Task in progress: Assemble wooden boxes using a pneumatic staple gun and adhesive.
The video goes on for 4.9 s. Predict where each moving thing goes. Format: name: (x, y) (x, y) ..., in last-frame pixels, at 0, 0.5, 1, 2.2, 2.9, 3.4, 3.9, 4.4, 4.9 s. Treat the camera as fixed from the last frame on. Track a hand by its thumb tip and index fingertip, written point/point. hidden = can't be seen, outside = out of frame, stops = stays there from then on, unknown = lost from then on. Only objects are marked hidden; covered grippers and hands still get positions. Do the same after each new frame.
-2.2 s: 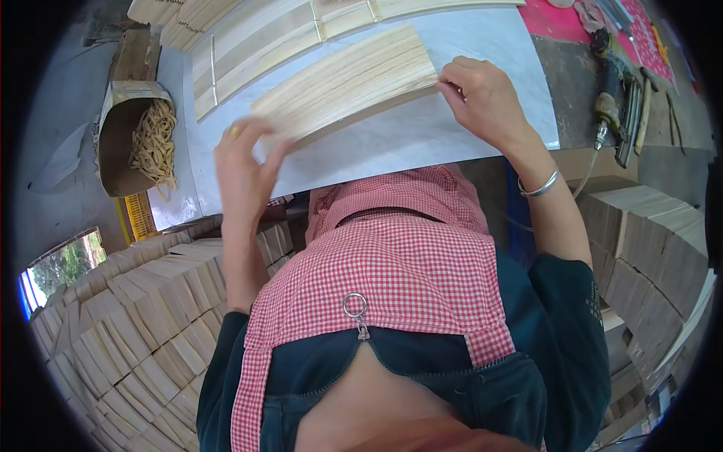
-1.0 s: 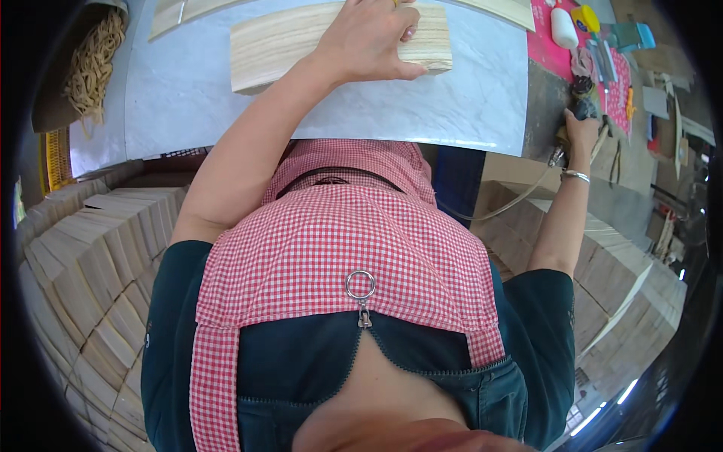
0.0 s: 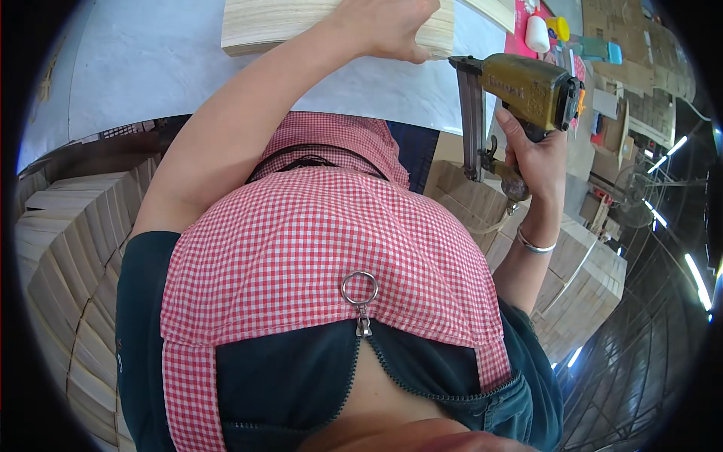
wooden box with base panel: (333, 16) (333, 16) (336, 23) (395, 24) (433, 10) (459, 5) (268, 35) outside (363, 25)
pneumatic staple gun: (514, 99) (516, 93) (513, 103) (511, 96) (509, 104) (518, 93) (528, 107) (558, 118) (528, 120)
left hand: (428, 62)/(416, 33) (430, 63)/(415, 34) (261, 55)/(255, 20) (314, 57)/(314, 18) (359, 68)/(360, 13) (395, 53)/outside (270, 177)/(184, 122) outside outside
right hand: (501, 116)/(508, 121) (499, 106)/(508, 115) (498, 113)/(509, 126) (492, 112)/(501, 118) (483, 122)/(497, 121) (489, 122)/(497, 102) (500, 125)/(509, 94) (539, 122)/(553, 93) (509, 135)/(522, 102)

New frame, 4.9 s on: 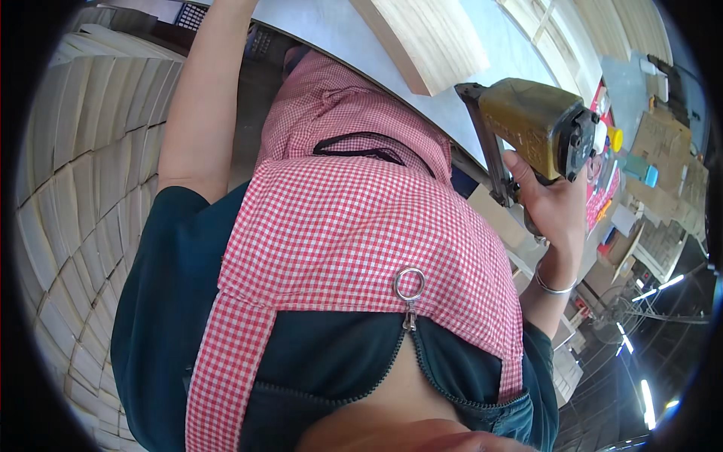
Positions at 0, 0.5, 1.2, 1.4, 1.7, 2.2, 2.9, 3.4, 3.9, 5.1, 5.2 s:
wooden box with base panel: (418, 34) (421, 40) (421, 46) (418, 40) (435, 33) (425, 31) (432, 37) (465, 51) (461, 50) (457, 35) (456, 29)
pneumatic staple gun: (525, 133) (537, 125) (532, 124) (553, 131) (569, 149) (569, 145) (574, 148) (559, 140) (557, 137) (491, 112) (491, 107)
left hand: outside outside outside outside (438, 8)/outside (471, 76)/(469, 28) (355, 64)/outside (395, 74)/outside (390, 74)/outside (394, 73)/outside (395, 70)/outside
right hand: (507, 156)/(528, 133) (517, 151)/(538, 129) (514, 149)/(527, 143) (524, 145)/(539, 134) (549, 161)/(559, 162) (554, 150)/(559, 158) (554, 159)/(561, 165) (537, 148)/(540, 165) (532, 147)/(541, 153) (457, 149)/(489, 127) (457, 142)/(491, 117)

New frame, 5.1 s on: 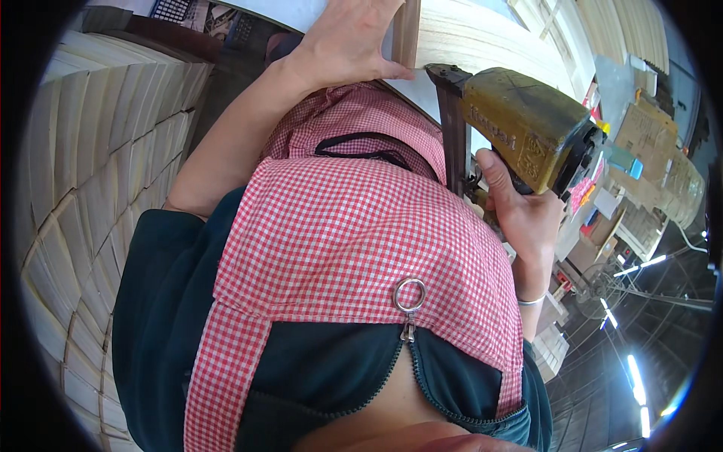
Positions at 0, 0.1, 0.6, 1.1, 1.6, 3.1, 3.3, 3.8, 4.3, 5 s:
wooden box with base panel: (480, 43) (482, 38) (462, 27) (483, 72) (438, 30) (415, 49) (381, 21) (426, 53) (422, 47) (430, 49)
pneumatic staple gun: (514, 130) (518, 127) (518, 83) (487, 41) (560, 97) (540, 196) stops
left hand: (412, 73)/outside (415, 72)/outside (412, 75)/outside (395, 69)/outside (360, 52)/outside outside outside outside outside (336, 32)/(329, 34)
right hand: (480, 161)/(506, 139) (483, 156)/(511, 132) (484, 114)/(505, 90) (464, 98)/(478, 92) (526, 116)/(537, 109) (512, 81)/(508, 86) (490, 38)/(483, 50) (514, 55)/(499, 72) (519, 56)/(500, 67) (523, 54)/(504, 67)

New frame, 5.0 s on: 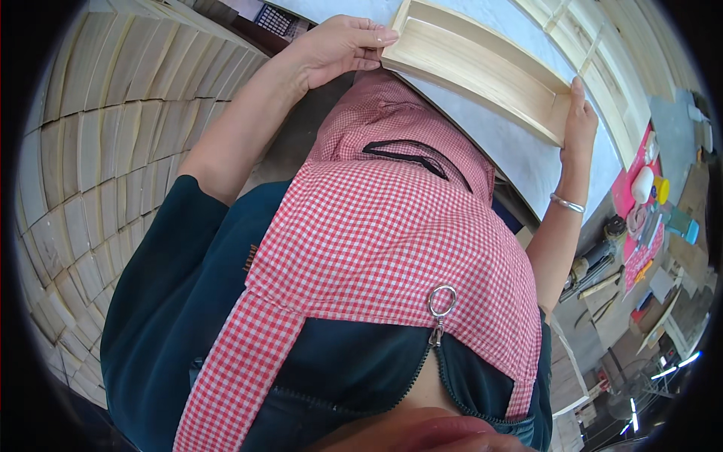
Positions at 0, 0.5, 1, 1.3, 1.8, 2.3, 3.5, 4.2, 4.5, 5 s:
wooden box with base panel: (483, 68) (478, 71) (478, 73) (481, 74) (475, 62) outside hidden hidden hidden hidden
grooved folding wooden frame strip: (565, 51) (565, 51) (565, 51) (565, 51) (565, 51) (565, 51) (565, 51) (565, 51) (565, 51) (530, 27)
left hand: (394, 38)/(393, 43) (375, 36)/(381, 42) (371, 35)/(377, 39) (368, 41)/(372, 35) (375, 42)/(376, 35) (494, 103)/(517, 69) unknown
right hand: (576, 81)/(564, 102) (569, 79)/(553, 101) (567, 78)/(554, 97) (577, 92)/(555, 104) (562, 86)/(567, 83) (545, 50)/(538, 55) (425, 42)/(420, 36) (531, 43)/(539, 30) (589, 117)/(596, 100) (600, 138)/(604, 129)

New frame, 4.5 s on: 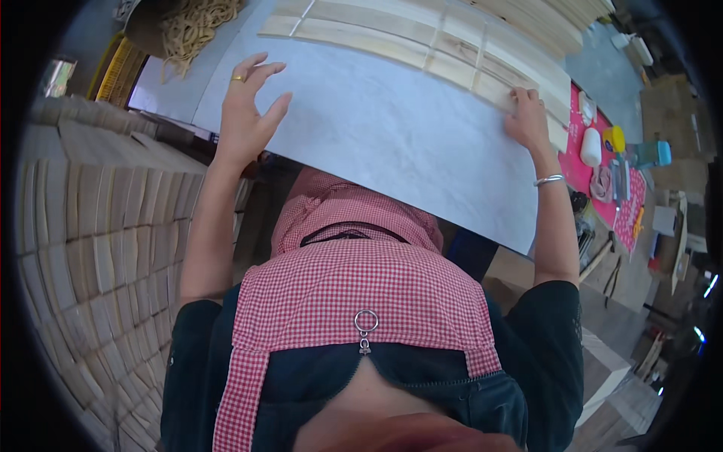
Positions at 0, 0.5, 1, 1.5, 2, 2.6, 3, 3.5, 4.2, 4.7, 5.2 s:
grooved folding wooden frame strip: (435, 66) (412, 59) (396, 75) (326, 106) (326, 100) (319, 85) (344, 77) (326, 85) (351, 85) (368, 87) (376, 91)
tan rubber band: hidden hidden hidden hidden hidden hidden hidden (230, 14) (310, 73) (351, 97) (385, 120)
left hand: (281, 96)/(280, 67) (260, 37)/(266, 32) (304, 68)/(320, 49) (307, 88)/(319, 63) (310, 90)/(321, 69) (308, 123)/(310, 64) (307, 135)/(316, 79) (310, 130)/(311, 71) (307, 129)/(305, 74) (313, 118)/(308, 64) (300, 127)/(298, 68)
right hand: (513, 113)/(513, 94) (528, 126)/(529, 116) (464, 117)/(464, 111) (387, 128)/(396, 121) (385, 117)/(396, 113) (323, 126)/(300, 112) (286, 90)/(271, 79) (232, 13)/(236, 11) (294, 71)/(305, 67) (342, 143)/(345, 137) (473, 104)/(465, 73)

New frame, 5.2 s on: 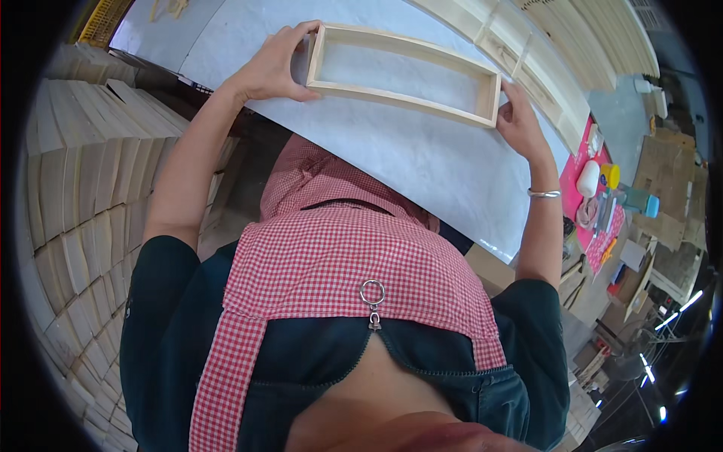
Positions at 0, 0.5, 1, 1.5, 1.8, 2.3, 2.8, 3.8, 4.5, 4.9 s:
grooved folding wooden frame strip: (407, 75) (403, 71) (400, 80) (419, 109) (431, 104) (427, 107) (416, 98) (429, 105) (417, 95) (425, 103)
tan rubber band: (401, 102) (395, 101) (394, 112) (429, 85) (418, 133) (414, 132) (366, 101) (377, 104) (422, 130) (423, 133)
white glue bottle with red nozzle: (589, 177) (589, 177) (589, 177) (589, 177) (589, 177) (594, 172) (482, 135) (430, 92) (488, 127) (525, 167)
left hand: (311, 95)/(322, 26) (305, 95)/(316, 35) (306, 88)/(310, 72) (313, 45)/(324, 54) (334, 58)/(336, 55) (305, 98)/(310, 87) (413, 173)/(423, 153) (403, 176)/(408, 156) (402, 176)/(405, 159) (400, 177)/(399, 161)
right hand: (499, 113)/(500, 80) (470, 75)/(479, 62) (495, 104)/(502, 95) (522, 136)/(518, 137) (558, 139)/(562, 144) (592, 164)/(602, 182) (488, 142)/(516, 127) (422, 99)/(462, 71) (474, 129)/(517, 116) (512, 166)/(551, 165)

